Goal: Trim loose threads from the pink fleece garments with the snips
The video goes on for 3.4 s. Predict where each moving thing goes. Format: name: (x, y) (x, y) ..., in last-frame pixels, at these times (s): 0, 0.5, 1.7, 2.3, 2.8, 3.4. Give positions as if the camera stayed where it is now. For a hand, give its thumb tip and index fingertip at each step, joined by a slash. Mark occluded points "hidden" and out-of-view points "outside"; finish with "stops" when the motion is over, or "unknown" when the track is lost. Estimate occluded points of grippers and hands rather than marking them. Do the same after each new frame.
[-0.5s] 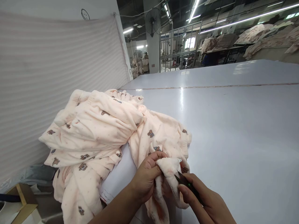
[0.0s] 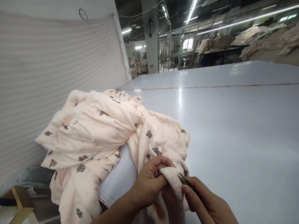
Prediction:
green thread snips: hidden (197, 199) (187, 174) (196, 173) (184, 145) (173, 174)
tied bundle of pink fleece pants: (114, 140) (114, 141) (114, 139) (110, 136) (106, 134) (106, 145)
left hand: (178, 174)/(172, 168) (192, 160)/(183, 125) (157, 145)/(162, 146) unknown

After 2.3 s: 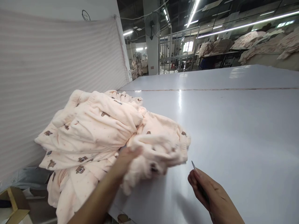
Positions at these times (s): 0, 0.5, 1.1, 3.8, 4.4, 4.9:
green thread snips: (198, 177) (185, 148) (174, 178) hidden hidden (123, 209)
tied bundle of pink fleece pants: (110, 138) (107, 136) (105, 147) (109, 156) (108, 151) (109, 150)
right hand: (194, 170)/(199, 191) (178, 134)/(175, 133) (164, 174)/(163, 157) unknown

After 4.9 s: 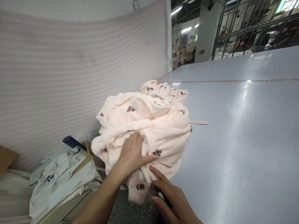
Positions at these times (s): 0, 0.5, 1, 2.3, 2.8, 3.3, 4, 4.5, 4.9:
green thread snips: (160, 195) (175, 174) (179, 176) hidden hidden hidden hidden hidden hidden
tied bundle of pink fleece pants: (145, 137) (146, 140) (145, 140) (157, 96) hidden hidden hidden hidden hidden
left hand: (153, 151)/(148, 140) (160, 152)/(164, 143) (162, 151)/(165, 142) unknown
right hand: (155, 200)/(150, 191) (170, 174)/(169, 175) (172, 174)/(168, 176) unknown

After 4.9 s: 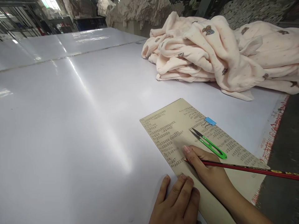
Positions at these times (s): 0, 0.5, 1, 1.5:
red pencil: (242, 169) (241, 169) (247, 178) (222, 184)
left hand: (198, 214)/(199, 192) (202, 216)/(199, 192) (203, 222)/(199, 192) outside/(205, 202)
right hand: (184, 148)/(198, 165) (185, 149)/(199, 165) (194, 145)/(197, 159) (204, 143)/(204, 132)

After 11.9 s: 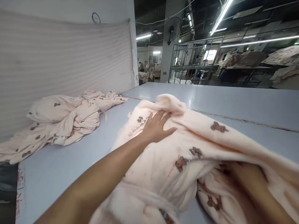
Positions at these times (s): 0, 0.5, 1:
bundle of pink fleece tops: (178, 162) (164, 200) outside
left hand: (179, 132)/(173, 114) (158, 175)/(162, 155) outside/(85, 211)

